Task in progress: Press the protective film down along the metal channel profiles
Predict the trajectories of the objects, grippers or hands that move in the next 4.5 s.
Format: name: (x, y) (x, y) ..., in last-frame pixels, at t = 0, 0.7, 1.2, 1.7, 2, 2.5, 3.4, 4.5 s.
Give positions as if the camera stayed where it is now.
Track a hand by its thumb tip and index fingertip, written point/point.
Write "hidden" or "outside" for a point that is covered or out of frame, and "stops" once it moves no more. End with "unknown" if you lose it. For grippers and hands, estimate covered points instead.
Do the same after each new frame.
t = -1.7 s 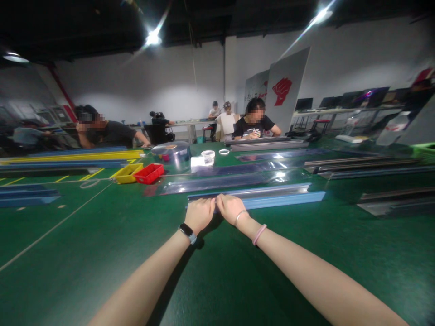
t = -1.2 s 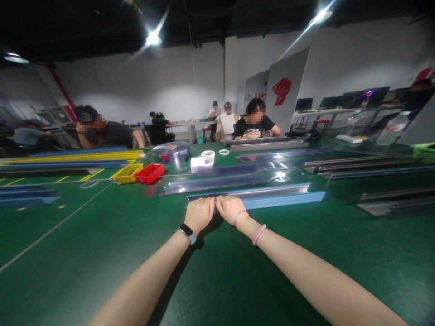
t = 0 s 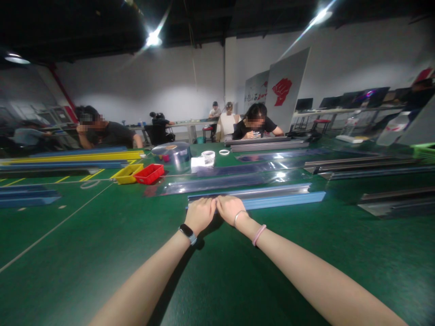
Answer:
left hand: (214, 203)/(213, 208) (209, 201)/(206, 207) (217, 205)/(212, 209) (216, 202)/(210, 209) (217, 203)/(210, 208) (216, 203)/(211, 209) (219, 206)/(212, 205) (219, 207)/(213, 199)
right hand: (218, 200)/(220, 205) (215, 205)/(221, 204) (213, 211)/(221, 206) (213, 210)/(219, 207) (213, 210)/(220, 206) (214, 210)/(221, 206) (219, 209)/(221, 196) (218, 210)/(216, 194)

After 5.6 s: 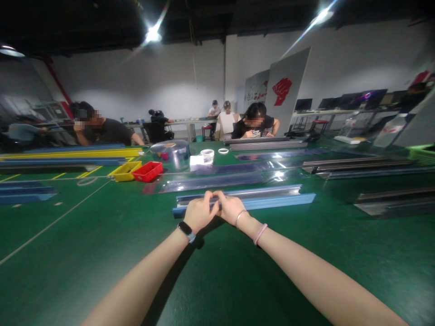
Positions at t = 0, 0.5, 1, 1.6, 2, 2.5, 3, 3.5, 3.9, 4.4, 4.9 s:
blue metal channel profile with film: (244, 201) (244, 201) (244, 201) (239, 201) (238, 201) (238, 201) (236, 201) (235, 201) stops
left hand: (217, 203)/(213, 198) (218, 206)/(215, 198) (218, 206)/(214, 204) (216, 206)/(208, 207) stops
right hand: (216, 208)/(215, 195) (217, 208)/(214, 196) (218, 207)/(216, 199) (215, 211)/(219, 203) stops

